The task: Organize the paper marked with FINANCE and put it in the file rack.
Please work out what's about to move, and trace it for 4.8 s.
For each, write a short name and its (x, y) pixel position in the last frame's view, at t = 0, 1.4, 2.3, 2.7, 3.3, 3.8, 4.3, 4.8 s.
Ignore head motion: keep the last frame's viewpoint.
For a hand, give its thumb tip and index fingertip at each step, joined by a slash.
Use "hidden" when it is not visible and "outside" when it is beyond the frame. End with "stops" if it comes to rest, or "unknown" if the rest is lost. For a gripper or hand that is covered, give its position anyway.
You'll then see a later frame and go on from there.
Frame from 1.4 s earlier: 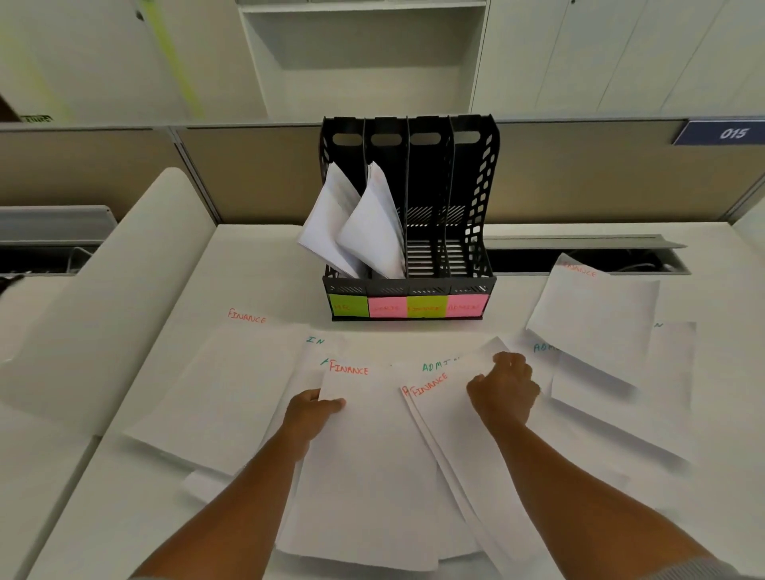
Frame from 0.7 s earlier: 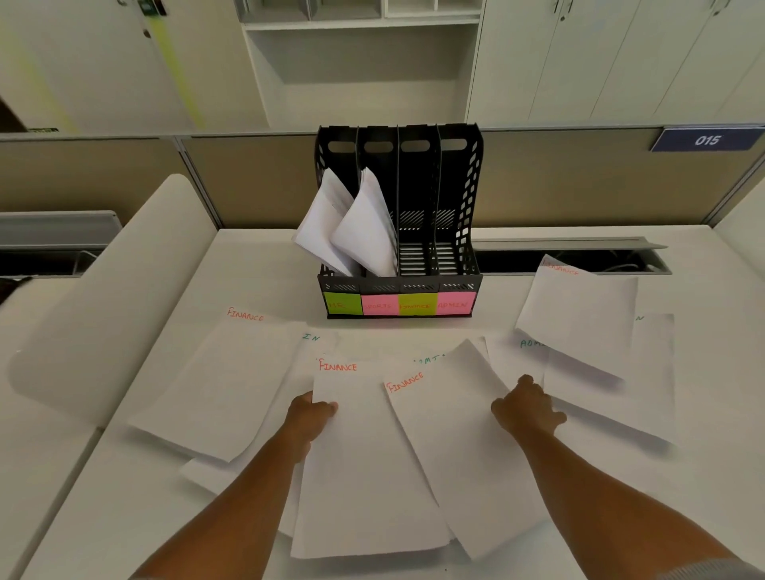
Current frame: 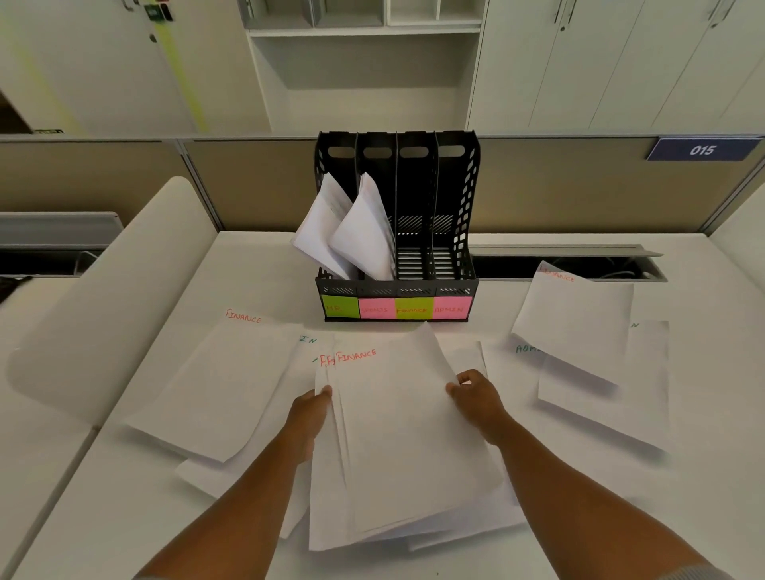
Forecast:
stack of FINANCE papers: (388, 454) (391, 418) (382, 428) (382, 428) (365, 428) (353, 431) (359, 446) (390, 400)
white sheet marked FINANCE: (218, 385) (216, 381) (219, 380) (225, 380) (224, 379) (226, 376) (341, 393) (390, 388)
left hand: (328, 388)/(327, 392) (271, 416)/(252, 383) (252, 447)/(259, 387) (258, 427)/(257, 390) (237, 471)/(250, 400) (224, 431)/(242, 416) (381, 427)/(375, 426) (374, 368)/(356, 363)
right hand: (451, 386)/(453, 386) (434, 385)/(438, 389) (423, 392)/(429, 399) (423, 393)/(429, 399) (408, 395)/(414, 401) (397, 397)/(402, 400) (409, 394)/(411, 396) (430, 395)/(437, 386)

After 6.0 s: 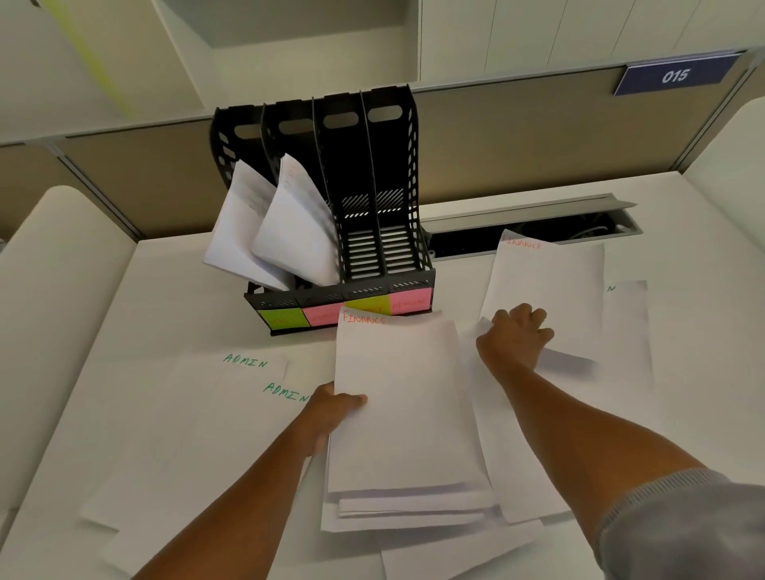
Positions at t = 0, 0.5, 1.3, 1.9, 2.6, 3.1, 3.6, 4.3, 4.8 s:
stack of FINANCE papers: (400, 413) (399, 418) (394, 428) (391, 405) (369, 392) (350, 339) (348, 296) (355, 348) (358, 329)
white sheet marked FINANCE: (545, 294) (486, 338) (418, 422) (396, 405) hidden hidden hidden hidden hidden
left hand: (365, 397)/(360, 390) (353, 404)/(352, 396) (358, 399)/(349, 398) (335, 410)/(327, 403) (333, 388)/(326, 385) (304, 342)/(298, 328) (321, 334)/(309, 312) (321, 347)/(299, 328) (322, 358)/(310, 348)
right hand: (499, 337)/(500, 330) (420, 356)/(426, 359) (360, 456)/(354, 440) (454, 371)/(485, 361) (402, 374)/(414, 349) (384, 345)/(390, 329) (377, 322)/(388, 299) (384, 355)/(394, 329) (406, 362)/(406, 350)

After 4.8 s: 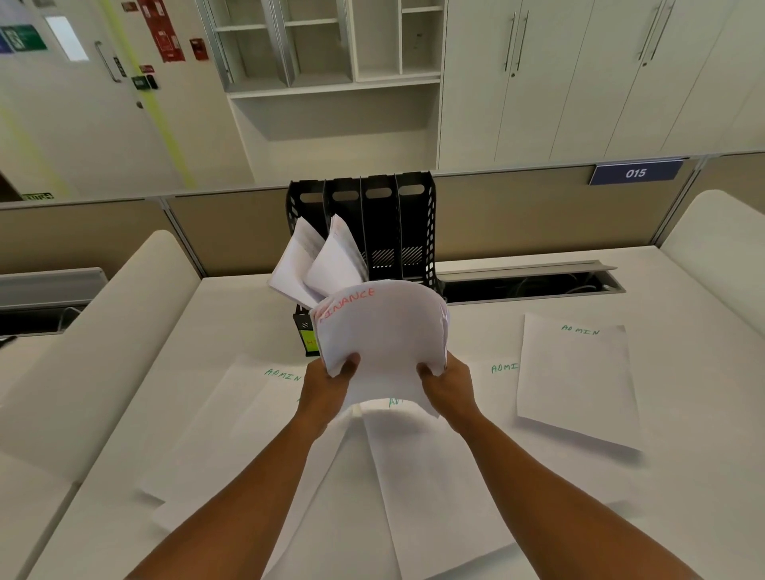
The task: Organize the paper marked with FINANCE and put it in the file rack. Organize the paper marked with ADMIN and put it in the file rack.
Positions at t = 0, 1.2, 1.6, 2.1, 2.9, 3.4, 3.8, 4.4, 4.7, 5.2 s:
stack of FINANCE papers: (382, 343) (403, 258) (399, 232) (383, 237) (378, 264) stops
stack of ADMIN papers: (301, 472) (301, 472) (301, 472) (301, 472) (301, 472) (303, 488) (314, 478) (314, 474) (318, 472) (390, 461)
white sheet marked ADMIN: (221, 425) (221, 425) (221, 425) (221, 425) (238, 421) (262, 419) hidden hidden hidden hidden
white sheet marked ADMIN: (433, 484) (433, 484) (433, 484) (433, 484) (433, 484) (387, 420) (408, 435) (414, 450) (371, 441) hidden
left hand: (357, 354)/(347, 349) (345, 383)/(337, 369) (356, 391)/(350, 378) (320, 381)/(319, 372) (269, 410)/(213, 399) (271, 438)/(253, 447) (254, 437)/(247, 448) (268, 455)/(256, 455) (284, 444)/(283, 449) (354, 421)/(344, 419)
right hand: (420, 366)/(421, 358) (426, 285)/(425, 287) (415, 256)/(411, 259) (394, 255)/(386, 253) (385, 301)/(392, 291) (406, 401)/(407, 398) (376, 466)/(405, 439) (384, 462)/(393, 458) (358, 423)/(373, 432) (366, 398)/(369, 409)

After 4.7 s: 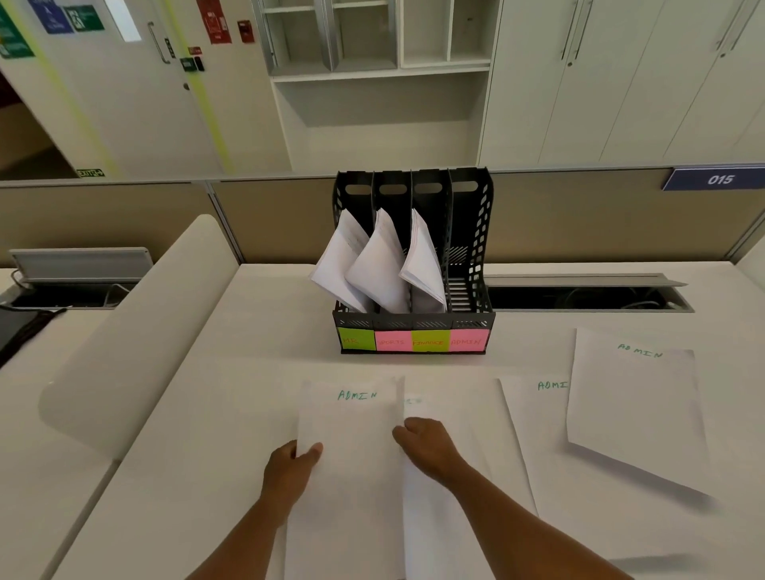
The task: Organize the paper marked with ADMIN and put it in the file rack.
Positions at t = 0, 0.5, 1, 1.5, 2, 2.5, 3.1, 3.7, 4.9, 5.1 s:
stack of ADMIN papers: (349, 476) (425, 474) (458, 467) (466, 471) (443, 475) (471, 472) (481, 468) (461, 482) (460, 401) (450, 387)
white sheet marked ADMIN: (580, 478) (580, 478) (603, 479) (602, 481) (522, 461) (488, 462) hidden hidden hidden hidden
white sheet marked ADMIN: (636, 407) (636, 407) (636, 407) (636, 407) (636, 407) (636, 407) (624, 396) (516, 398) (472, 391) hidden
left hand: (318, 446)/(316, 450) (393, 431)/(380, 426) (404, 442)/(411, 437) (411, 436)/(415, 443) (422, 419)/(429, 417) (455, 415)/(438, 409) (444, 417)/(437, 411) (430, 409)/(430, 409) (424, 392)/(421, 382) (429, 369)/(423, 366)
right hand: (397, 434)/(414, 445) (407, 408)/(408, 419) (520, 439)/(528, 429) (535, 447)/(535, 442) (476, 431)/(486, 440) (473, 407)/(472, 411) (561, 426)/(555, 420) (475, 419)/(477, 421) (505, 394)/(520, 391) (496, 378)/(498, 372)

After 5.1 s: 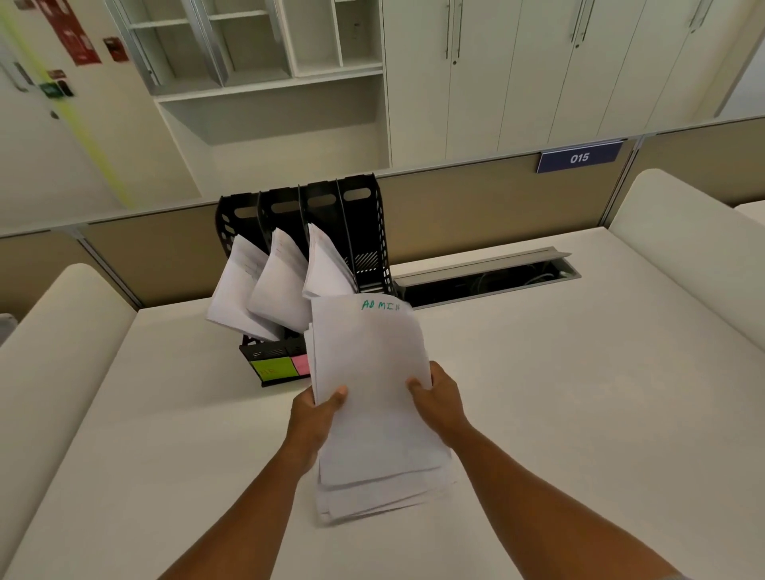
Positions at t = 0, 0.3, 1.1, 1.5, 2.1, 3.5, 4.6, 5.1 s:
stack of ADMIN papers: (375, 397) (355, 332) (346, 376) (344, 384) (344, 395) (364, 305) (362, 219) (358, 243)
left hand: (345, 387)/(340, 384) (334, 340)/(327, 337) (326, 361)/(307, 351) (318, 365)/(309, 368) (316, 383)/(303, 382) (320, 388)/(310, 377) (344, 412)/(320, 377) (347, 409)/(321, 374)
right hand: (411, 381)/(413, 373) (380, 334)/(393, 326) (379, 363)/(386, 352) (389, 365)/(392, 356) (385, 377)/(390, 367) (405, 322)/(397, 302) (378, 240)/(382, 219) (364, 272)/(366, 248)

